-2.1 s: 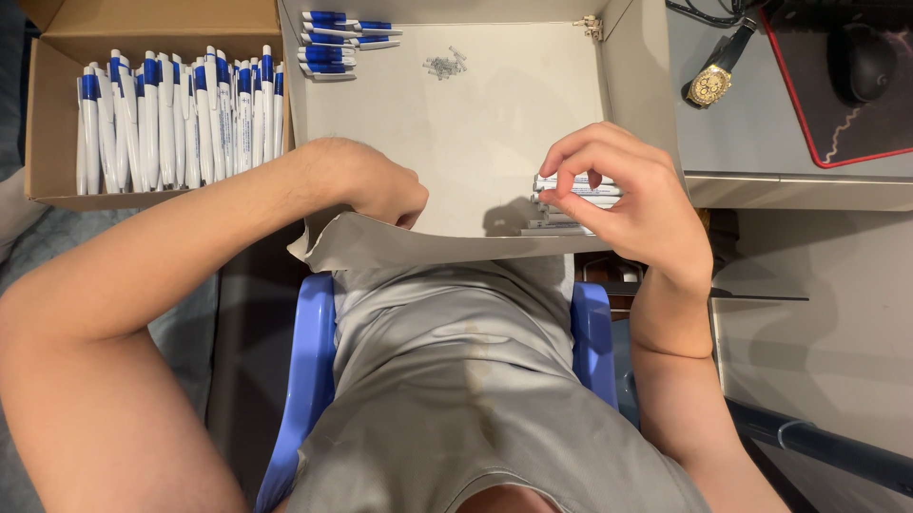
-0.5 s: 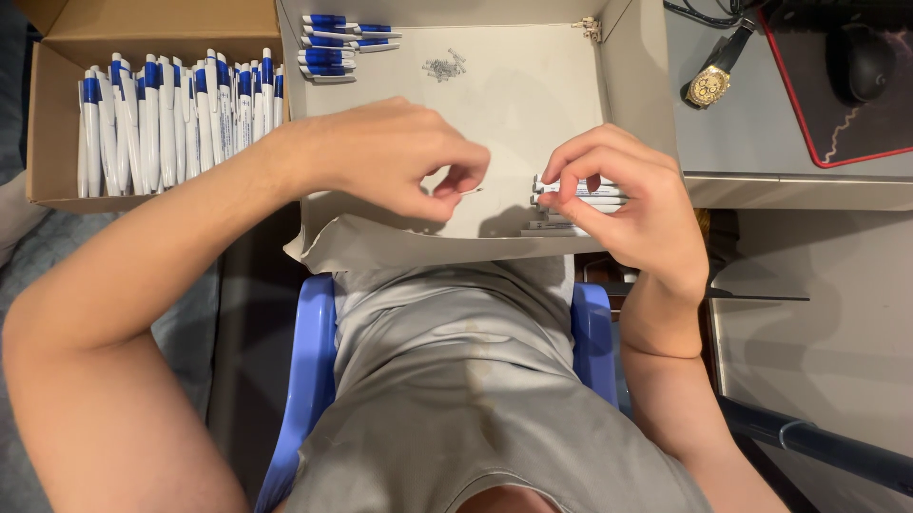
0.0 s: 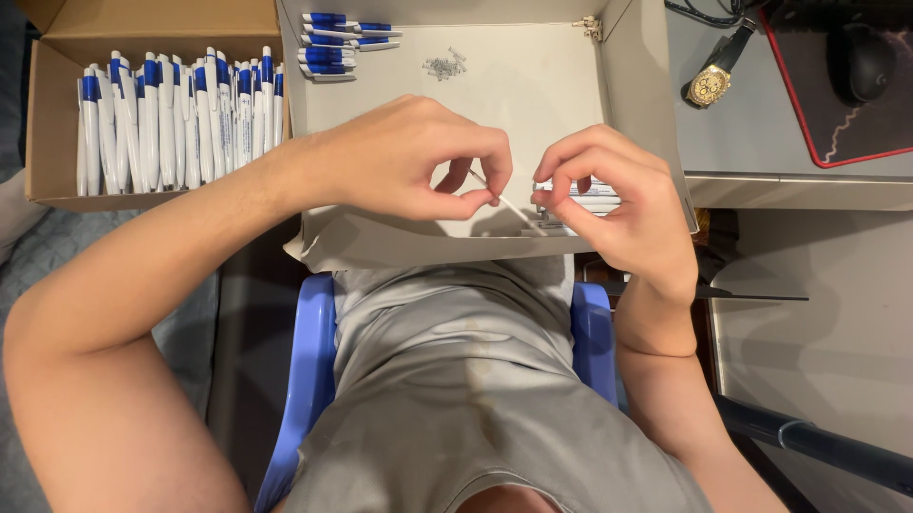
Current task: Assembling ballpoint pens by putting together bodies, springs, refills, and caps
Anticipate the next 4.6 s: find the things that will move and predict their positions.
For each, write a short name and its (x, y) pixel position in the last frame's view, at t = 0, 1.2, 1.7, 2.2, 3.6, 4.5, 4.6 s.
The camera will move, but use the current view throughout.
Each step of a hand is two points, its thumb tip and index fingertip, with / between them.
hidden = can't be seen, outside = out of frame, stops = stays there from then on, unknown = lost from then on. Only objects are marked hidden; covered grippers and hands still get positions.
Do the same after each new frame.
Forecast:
thin white ink refill: (506, 204) (603, 146) (564, 186) (558, 188) (559, 183) (562, 175) (559, 170)
left hand: (482, 195)/(489, 198) (439, 46)/(438, 37) (425, 30)/(429, 38) (426, 48)/(427, 53) unknown
right hand: (539, 188)/(558, 204) (595, 176)/(599, 193) (565, 190)/(590, 205) (563, 192)/(590, 207) (561, 187)/(585, 205) (566, 184)/(576, 172) (568, 182)/(571, 173)

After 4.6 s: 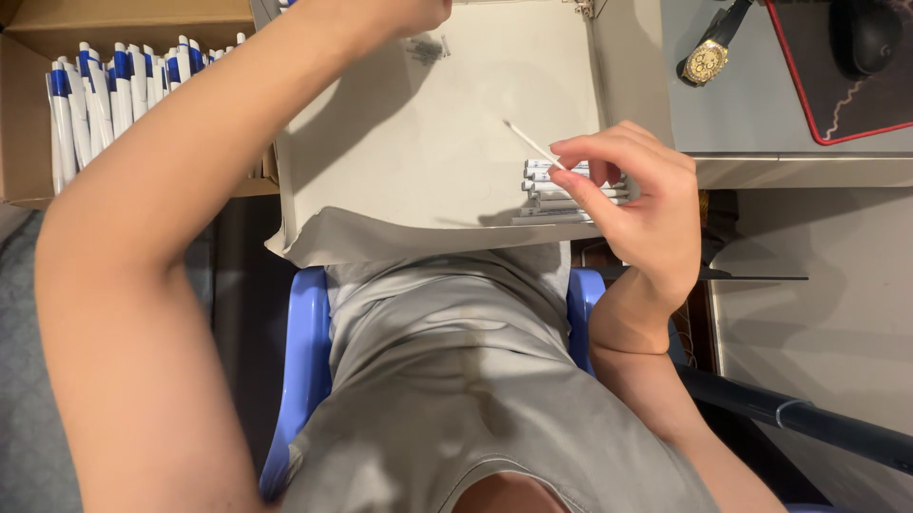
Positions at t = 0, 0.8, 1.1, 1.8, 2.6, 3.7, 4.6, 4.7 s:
thin white ink refill: (545, 154) (546, 161) (537, 167) (523, 176) (530, 179) (512, 190) (487, 183) (473, 176)
small metal spring: hidden (441, 143) (464, 157) (471, 170) (461, 169) (471, 184) hidden hidden
right hand: (554, 166)/(557, 157) (565, 160)/(558, 172) (558, 167)/(547, 180) (545, 176)/(535, 184) (554, 179)/(542, 183) (530, 189)/(520, 194) (503, 194)/(498, 191) (500, 197)/(495, 185)

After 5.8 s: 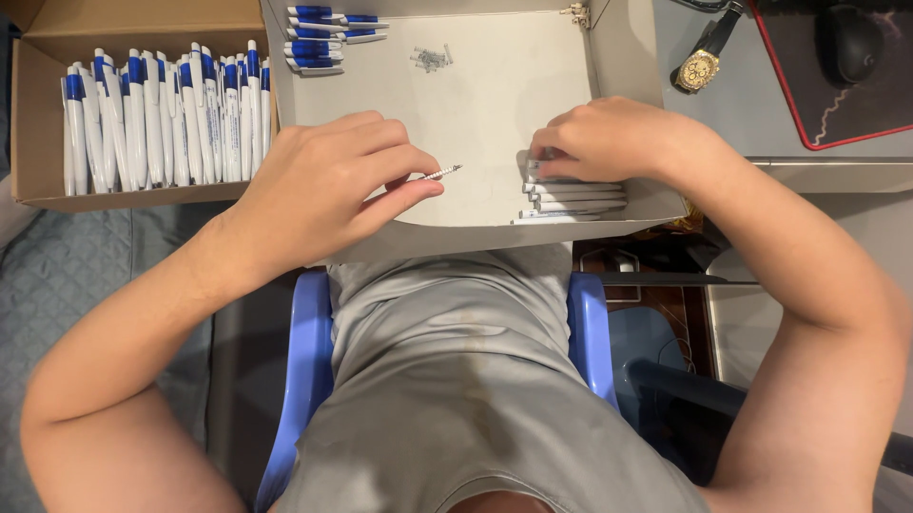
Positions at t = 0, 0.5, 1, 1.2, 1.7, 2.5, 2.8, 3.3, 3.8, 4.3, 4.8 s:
thin white ink refill: (422, 180) (425, 186) (429, 181) (432, 179) (462, 186) (459, 196) (463, 200) (430, 179) hidden hidden hidden
small metal spring: (441, 174) (443, 180) (447, 176) (455, 175) (475, 184) hidden hidden hidden hidden hidden hidden
white pen barrel: (549, 164) (549, 162) (569, 124) (568, 131) (531, 178) (511, 191) (506, 194) (496, 175) (454, 182) stops
white pen barrel: hidden hidden (567, 155) (567, 155) hidden hidden hidden hidden (549, 136) (555, 162) (569, 172)
left hand: (436, 179)/(426, 177) (439, 187)/(427, 184) (442, 183)/(430, 180) (447, 180)/(432, 177) (468, 184)/(450, 178) (482, 196)/(472, 180) (482, 195)/(471, 184) (449, 179)/(430, 168) (449, 176)/(426, 165) (450, 181)/(428, 172) (458, 181)/(436, 169)
right hand: (542, 172)/(547, 161) (552, 161)/(555, 157) (568, 131)/(565, 114) (567, 134)/(558, 115) (518, 181)/(518, 163) (502, 198)/(523, 181) (496, 203)/(534, 187) (556, 121)/(533, 123) (548, 143)/(540, 136) (573, 158)/(565, 172) (572, 60)/(569, 65)

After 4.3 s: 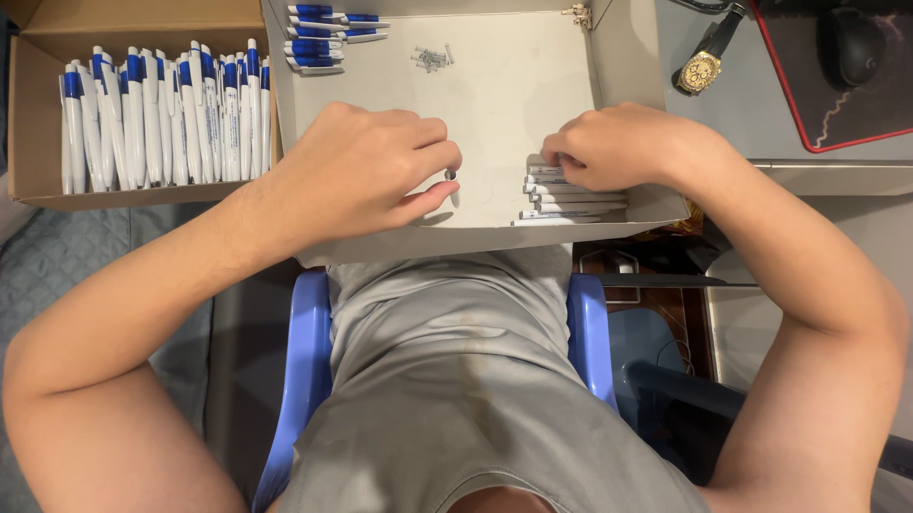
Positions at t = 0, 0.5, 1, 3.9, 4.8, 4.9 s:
left hand: (451, 179)/(428, 170) (459, 180)/(437, 168) (468, 183)/(444, 174) (468, 186)/(446, 178) (463, 191)/(441, 185) (462, 190)/(438, 185)
right hand: (574, 157)/(566, 171) (573, 59)/(571, 65) (574, 24)/(589, 30) unknown

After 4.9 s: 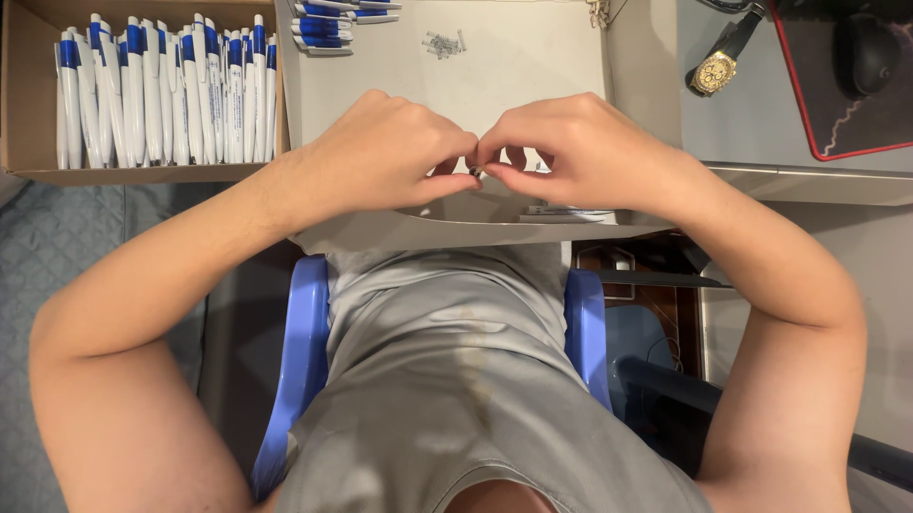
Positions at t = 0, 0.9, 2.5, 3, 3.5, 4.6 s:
white pen barrel: (475, 177) (478, 179) (478, 180) (477, 174) (543, 275) (524, 380)
right hand: (496, 167)/(484, 169) (498, 160)/(490, 174) (487, 163)/(478, 152) (500, 162)/(485, 158) (534, 146)/(516, 169) (577, 369)/(589, 426)

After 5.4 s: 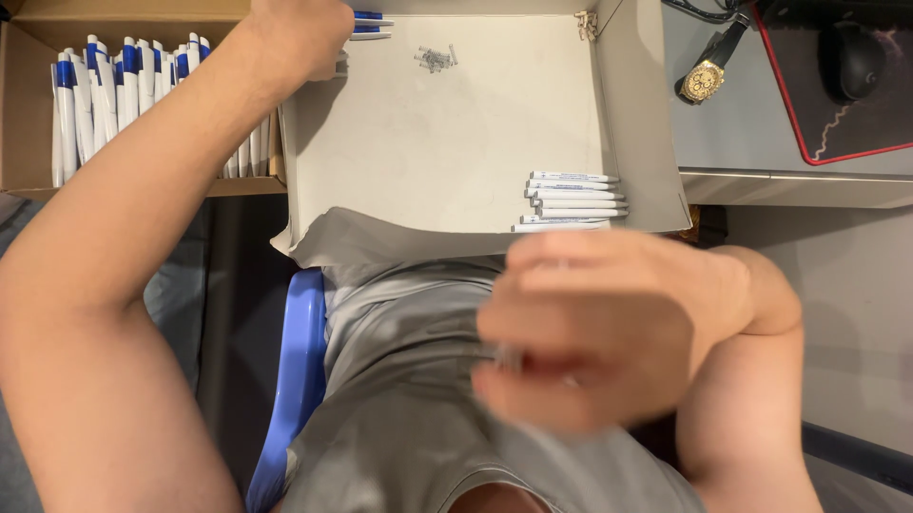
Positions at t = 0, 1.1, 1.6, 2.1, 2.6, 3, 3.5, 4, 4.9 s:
white pen barrel: (508, 356) (533, 198) (524, 198) (510, 202) (517, 206) (523, 210) (532, 212) (521, 212) (516, 215)
blue pen cap with white clip: hidden (427, 184) (465, 202) (469, 198) (488, 207) (492, 210) (489, 210) (479, 209) (474, 216)
left hand: (304, 49)/(307, 60) (440, 179)/(431, 167) (459, 199)/(473, 187) (469, 197)/(491, 189) (475, 207)/(492, 197) (481, 214)/(492, 196) (484, 214)/(490, 201) (481, 216)/(488, 200) (483, 217)/(487, 210)
right hand: (485, 354)/(506, 358) (544, 180)/(526, 180) (524, 189)/(514, 188) (515, 197)/(504, 200) (504, 203)/(499, 200) (499, 211)/(499, 198) (494, 216)/(507, 207) (518, 204)/(500, 193) (508, 207)/(505, 206)

